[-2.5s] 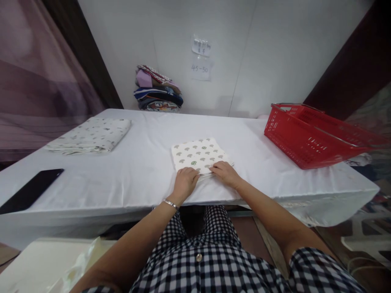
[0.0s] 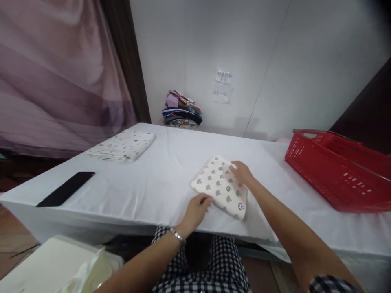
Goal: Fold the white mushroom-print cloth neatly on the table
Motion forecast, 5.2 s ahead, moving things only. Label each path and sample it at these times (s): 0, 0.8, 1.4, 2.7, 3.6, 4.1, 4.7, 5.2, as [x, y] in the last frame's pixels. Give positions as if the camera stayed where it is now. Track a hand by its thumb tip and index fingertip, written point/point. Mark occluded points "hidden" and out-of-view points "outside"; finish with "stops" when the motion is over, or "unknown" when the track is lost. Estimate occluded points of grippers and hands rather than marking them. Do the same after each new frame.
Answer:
left hand: [210, 199]/[212, 202] [202, 187]/[198, 183] [204, 178]/[200, 174] [211, 168]/[209, 169] [200, 189]/[200, 183] [201, 188]/[200, 182] [203, 181]/[200, 177] [213, 198]/[207, 188]
right hand: [232, 168]/[231, 163] [214, 181]/[212, 172] [206, 167]/[206, 162] [206, 156]/[206, 159] [204, 155]/[205, 152] [200, 165]/[203, 160] [219, 215]/[219, 197] [255, 189]/[246, 181]

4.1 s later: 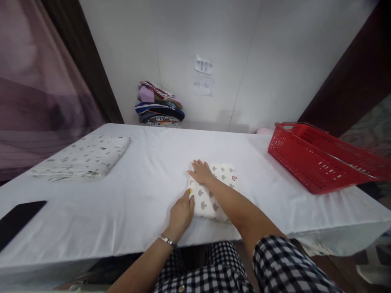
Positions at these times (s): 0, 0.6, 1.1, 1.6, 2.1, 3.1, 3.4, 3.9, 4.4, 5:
white mushroom-print cloth: [214, 188] [214, 188] [214, 182] [217, 184] stops
left hand: [192, 198]/[190, 190] [194, 190]/[189, 185] [206, 206]/[198, 195] [192, 181]/[192, 176] [190, 177]/[190, 174] [193, 168]/[193, 170] stops
right hand: [188, 171]/[191, 163] [214, 225]/[213, 205] [246, 188]/[237, 181] [237, 186]/[240, 174] [215, 182]/[211, 175] [208, 190]/[203, 183] [205, 185]/[201, 177] [183, 207]/[186, 188] [185, 218]/[184, 205] [187, 216]/[183, 210]

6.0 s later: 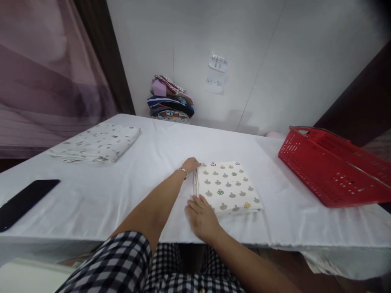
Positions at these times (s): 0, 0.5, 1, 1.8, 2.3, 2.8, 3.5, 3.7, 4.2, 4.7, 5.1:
left hand: [201, 165]/[198, 166] [195, 168]/[197, 162] [196, 168]/[199, 163] [198, 165]/[197, 168] [197, 165]/[197, 165] [197, 166]/[197, 167] [200, 185]/[199, 182] [201, 186]/[201, 186] [201, 186]/[202, 190] [205, 188]/[204, 190] [205, 190]/[203, 193]
right hand: [190, 216]/[185, 209] [191, 218]/[185, 213] [191, 219]/[184, 214] [190, 219]/[184, 214] [191, 220]/[184, 213] [191, 220]/[184, 213] [191, 220]/[186, 218] [192, 220]/[186, 220] [211, 187]/[206, 180] [210, 192]/[206, 182] [211, 192]/[205, 184]

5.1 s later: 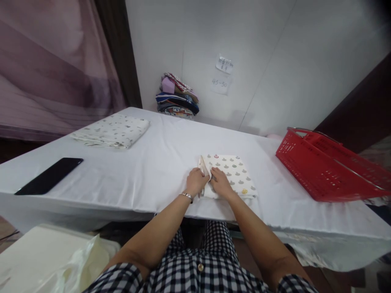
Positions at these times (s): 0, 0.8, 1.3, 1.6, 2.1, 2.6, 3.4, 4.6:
left hand: [207, 177]/[205, 179] [204, 173]/[204, 175] [204, 171]/[204, 173] [203, 169]/[203, 172] [203, 168]/[204, 170] [202, 167]/[203, 168] [201, 163]/[202, 165] [201, 159]/[200, 159]
right hand: [212, 179]/[207, 172] [209, 177]/[205, 170] [209, 175]/[205, 168] [209, 168]/[204, 163] [207, 168]/[203, 166] [207, 165]/[203, 161] stops

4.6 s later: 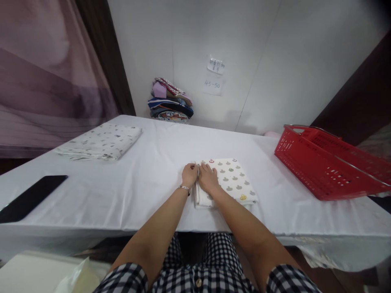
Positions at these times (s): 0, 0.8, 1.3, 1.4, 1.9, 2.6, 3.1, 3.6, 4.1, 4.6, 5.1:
white mushroom-print cloth: [224, 181] [224, 182] [224, 177] [223, 172] [222, 169] stops
left hand: [197, 166]/[196, 166] [198, 165]/[194, 161] [194, 172]/[197, 168] [197, 177]/[198, 174] [204, 183]/[206, 178] [213, 185]/[214, 179] [238, 190]/[239, 185] [242, 191]/[244, 185] stops
right hand: [201, 173]/[198, 166] [196, 215]/[193, 199] [223, 209]/[216, 209] [238, 204]/[231, 203] [243, 193]/[242, 187] [245, 192]/[244, 188] stops

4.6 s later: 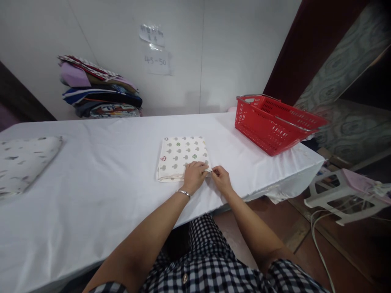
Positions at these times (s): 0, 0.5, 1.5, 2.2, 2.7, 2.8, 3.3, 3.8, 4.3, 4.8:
left hand: [207, 171]/[209, 169] [208, 171]/[209, 170] [203, 172]/[205, 172] [206, 172]/[208, 174] [207, 173]/[209, 173] [207, 173]/[209, 173] [208, 173]/[209, 174] [191, 173]/[193, 171] [193, 173]/[195, 171] [181, 178]/[183, 177]

